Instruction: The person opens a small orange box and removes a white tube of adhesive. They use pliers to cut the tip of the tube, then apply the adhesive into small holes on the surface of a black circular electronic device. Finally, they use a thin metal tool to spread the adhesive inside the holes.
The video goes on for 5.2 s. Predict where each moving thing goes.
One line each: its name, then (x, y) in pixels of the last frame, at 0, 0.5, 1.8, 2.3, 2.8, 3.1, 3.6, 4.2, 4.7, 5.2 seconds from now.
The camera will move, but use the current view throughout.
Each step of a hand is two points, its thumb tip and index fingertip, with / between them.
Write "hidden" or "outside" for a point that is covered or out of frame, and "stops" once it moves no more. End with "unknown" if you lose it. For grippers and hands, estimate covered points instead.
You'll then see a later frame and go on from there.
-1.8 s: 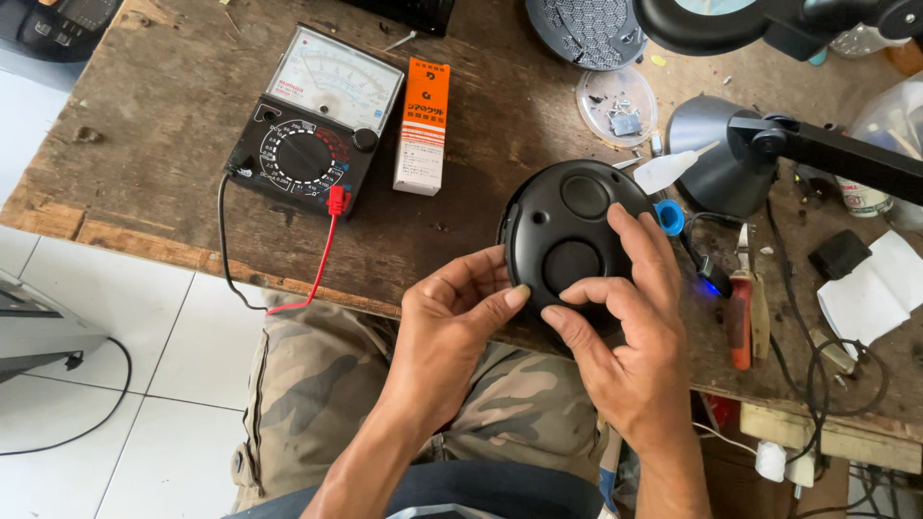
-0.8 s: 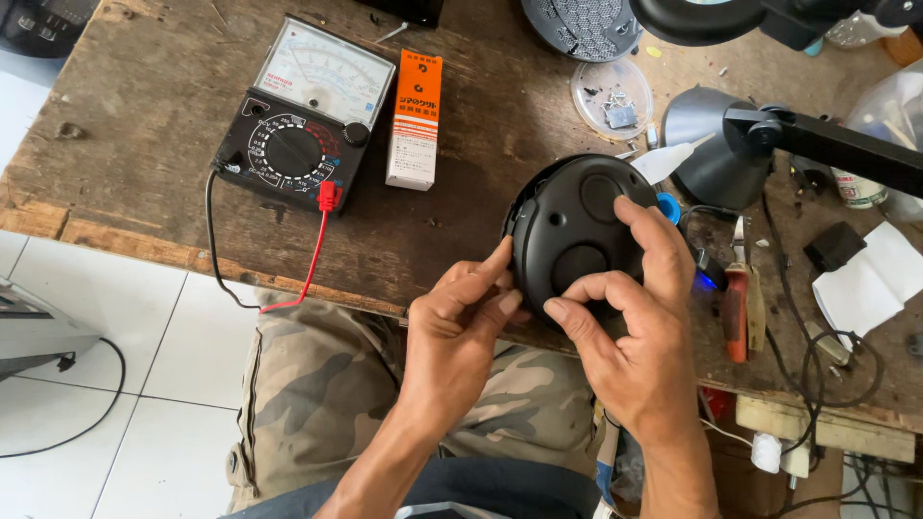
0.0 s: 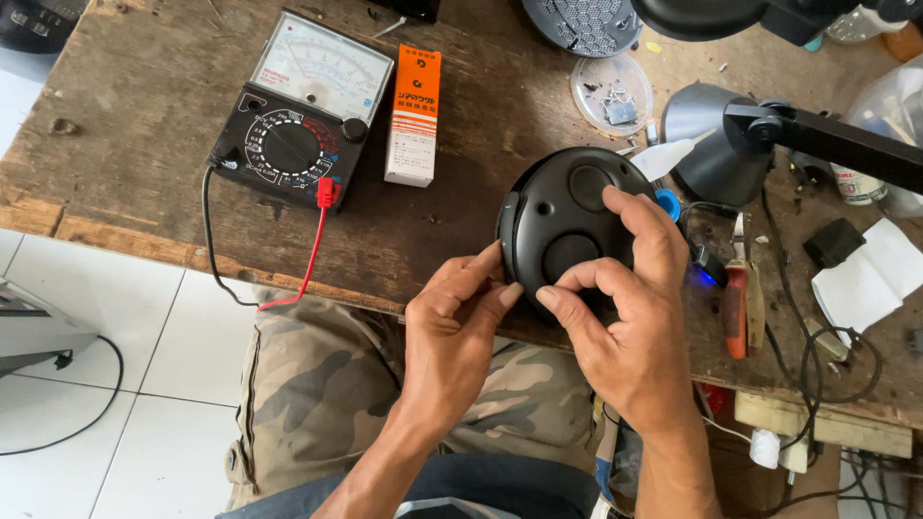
small white glue bottle: (660, 159) (660, 159) (660, 159) (660, 159) (660, 159) (668, 156) (714, 311) (656, 339) (653, 336) (650, 334)
left hand: (514, 289)/(509, 248) (520, 289)/(505, 242) (519, 284)/(510, 257) (512, 280)/(513, 262) (509, 281)/(514, 264) (514, 283)/(517, 261) (522, 290)/(518, 263) (536, 306)/(520, 258) (552, 311)/(512, 263) (549, 315)/(514, 267)
right hand: (545, 289)/(560, 298) (547, 285)/(561, 292) (608, 295)/(596, 265) (721, 279)/(746, 254) (694, 227)/(715, 200) (658, 164)/(669, 154) (686, 330)/(709, 289) (651, 350)/(654, 322) (653, 344)/(652, 321) (654, 338)/(648, 320)

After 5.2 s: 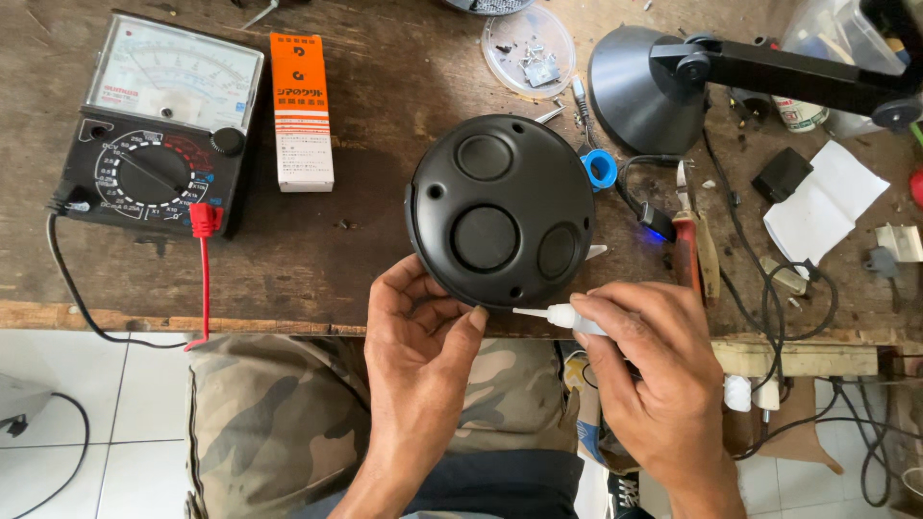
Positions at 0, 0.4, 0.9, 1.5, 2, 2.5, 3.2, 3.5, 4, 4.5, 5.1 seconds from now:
small white glue bottle: (577, 319) (575, 318) (572, 321) (566, 323) (590, 323) (568, 323) (622, 325) (619, 326) (609, 303) (501, 293) (467, 297)
left hand: (476, 311)/(435, 263) (477, 313)/(437, 264) (478, 316)/(437, 265) (478, 316)/(437, 264) (477, 316)/(437, 264) (477, 317)/(439, 265) (476, 315)/(436, 266) (476, 314)/(435, 262) (453, 296)/(436, 259) (436, 289)/(439, 265) (437, 290)/(438, 266)
right hand: (585, 320)/(576, 302) (585, 320)/(571, 299) (586, 319)/(567, 303) (591, 323)/(564, 305) (604, 327)/(591, 308) (588, 323)/(562, 305) (612, 336)/(619, 303) (605, 340)/(617, 308) (594, 320)/(612, 265) (509, 300)/(500, 278) (490, 304)/(470, 289)

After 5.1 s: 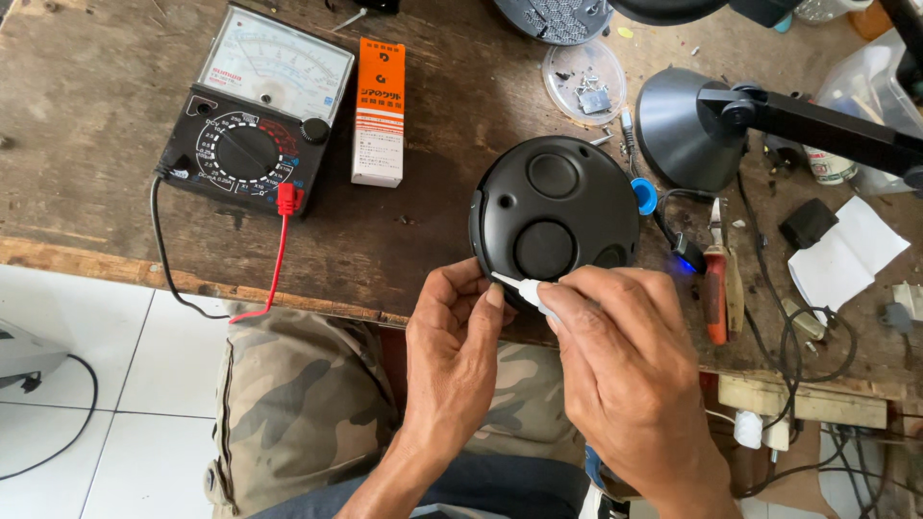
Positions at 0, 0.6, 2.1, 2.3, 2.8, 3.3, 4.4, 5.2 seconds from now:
small white glue bottle: (539, 296) (626, 292) (580, 253) (575, 250) (559, 240) (553, 238) (616, 255) (629, 267)
left hand: (496, 290)/(495, 269) (493, 289)/(493, 268) (488, 235)/(493, 226) (489, 234)/(493, 227) (495, 234)/(497, 230) (492, 234)/(499, 230) (480, 227)/(485, 221) (481, 235)/(472, 216)
right hand: (558, 305)/(544, 288) (613, 306)/(628, 264) (573, 263)/(578, 231) (573, 255)/(572, 227) (574, 244)/(561, 224) (577, 243)/(555, 225) (597, 265)/(613, 225) (620, 280)/(643, 241)

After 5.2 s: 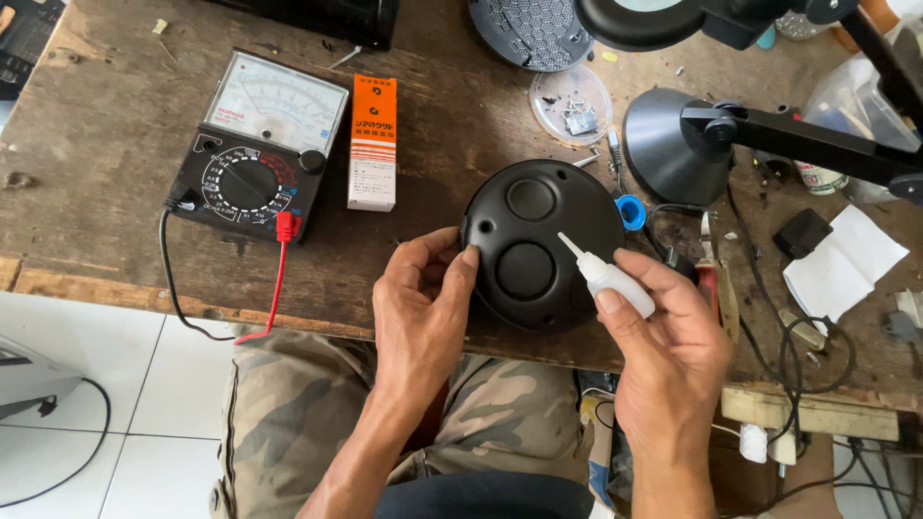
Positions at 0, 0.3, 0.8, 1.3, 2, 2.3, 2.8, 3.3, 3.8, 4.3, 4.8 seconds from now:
small white glue bottle: (613, 283) (624, 296) (651, 317) (532, 372) (437, 389) (448, 404) (469, 455) (483, 456) (485, 445) (500, 424) (477, 333)
white conical bottle cap: hidden hidden (622, 289) (622, 289) (617, 285) (647, 320) (521, 458) (534, 454) (530, 440) (530, 422) (515, 312)
left hand: (469, 256)/(461, 237) (465, 266)/(459, 233) (451, 261)/(445, 230) (531, 406)/(521, 342) (459, 394)/(471, 356) (469, 409)/(484, 386) (507, 472)/(518, 448) (524, 488)/(529, 453) (522, 469)/(519, 452) (523, 453)/(529, 403) (497, 356)/(497, 319)
right hand: (604, 296)/(626, 258) (618, 310)/(641, 271) (651, 332)/(668, 297) (541, 404)/(552, 367) (614, 298)/(612, 278) (640, 325)/(638, 306) (525, 456)/(520, 443) (542, 459)/(528, 440) (539, 445)/(531, 421) (537, 418)/(525, 413) (538, 367)/(536, 317)

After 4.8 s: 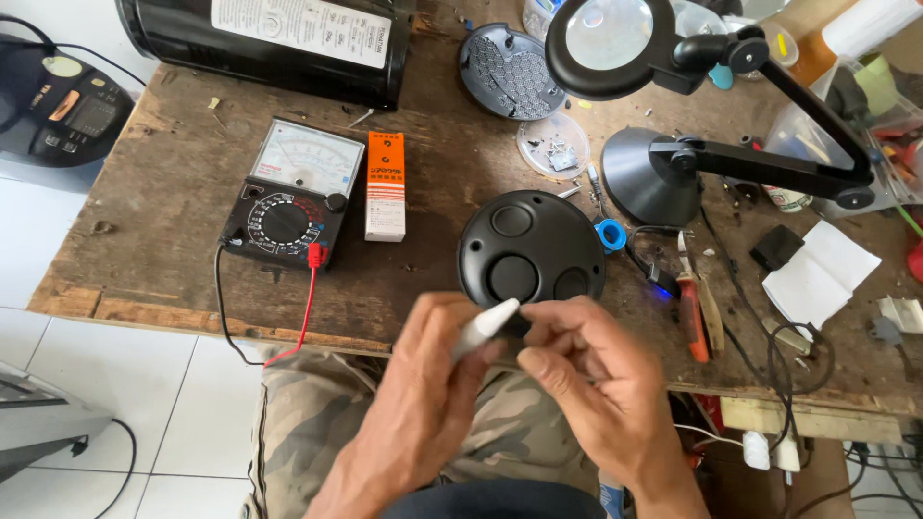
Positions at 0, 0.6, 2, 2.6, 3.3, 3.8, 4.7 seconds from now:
small white glue bottle: (476, 333) (206, 86) (234, 90) stops
white conical bottle cap: (503, 310) (178, 55) (216, 53) stops
left hand: (491, 348)/(490, 318) (216, 86)/(197, 101) (448, 284)/(451, 259) (455, 267)/(466, 257) (454, 295)/(467, 277) (459, 302)/(465, 280) (486, 336)/(465, 294)
right hand: (526, 357)/(523, 318) (617, 300)/(613, 293) (561, 275)/(590, 220) (513, 276)/(542, 212) stops

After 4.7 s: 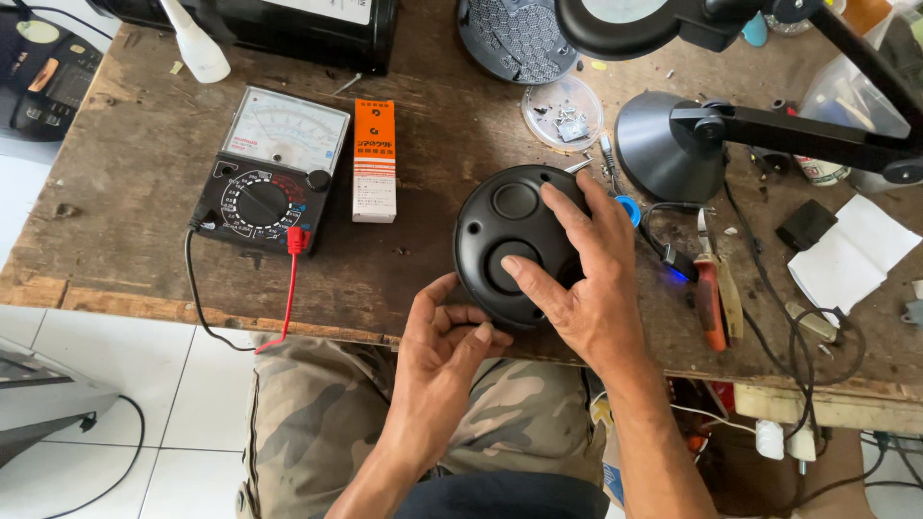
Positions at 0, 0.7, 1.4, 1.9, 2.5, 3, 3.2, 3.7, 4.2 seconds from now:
round black plastic device: (532, 245) (532, 246) (542, 255) (535, 248) (516, 244) (506, 245) stops
thin metal tweezers: (577, 167) (577, 167) (577, 167) (577, 167) (577, 167) (577, 167) (563, 173) (718, 152) (520, 234)
left hand: (483, 327)/(462, 280) (479, 301)/(461, 242) (486, 302)/(469, 246) (466, 307)/(442, 247) (470, 306)/(435, 246) (462, 328)/(429, 254) (451, 328)/(427, 256) (448, 318)/(427, 257) (446, 319)/(422, 252)
right hand: (512, 263)/(547, 189) (535, 257)/(593, 189) (553, 275)/(612, 212) (582, 273)/(623, 217) (572, 258)/(593, 194) (579, 177)/(566, 150) (587, 176)/(569, 164) (648, 186)/(671, 171) (492, 248)/(493, 239)

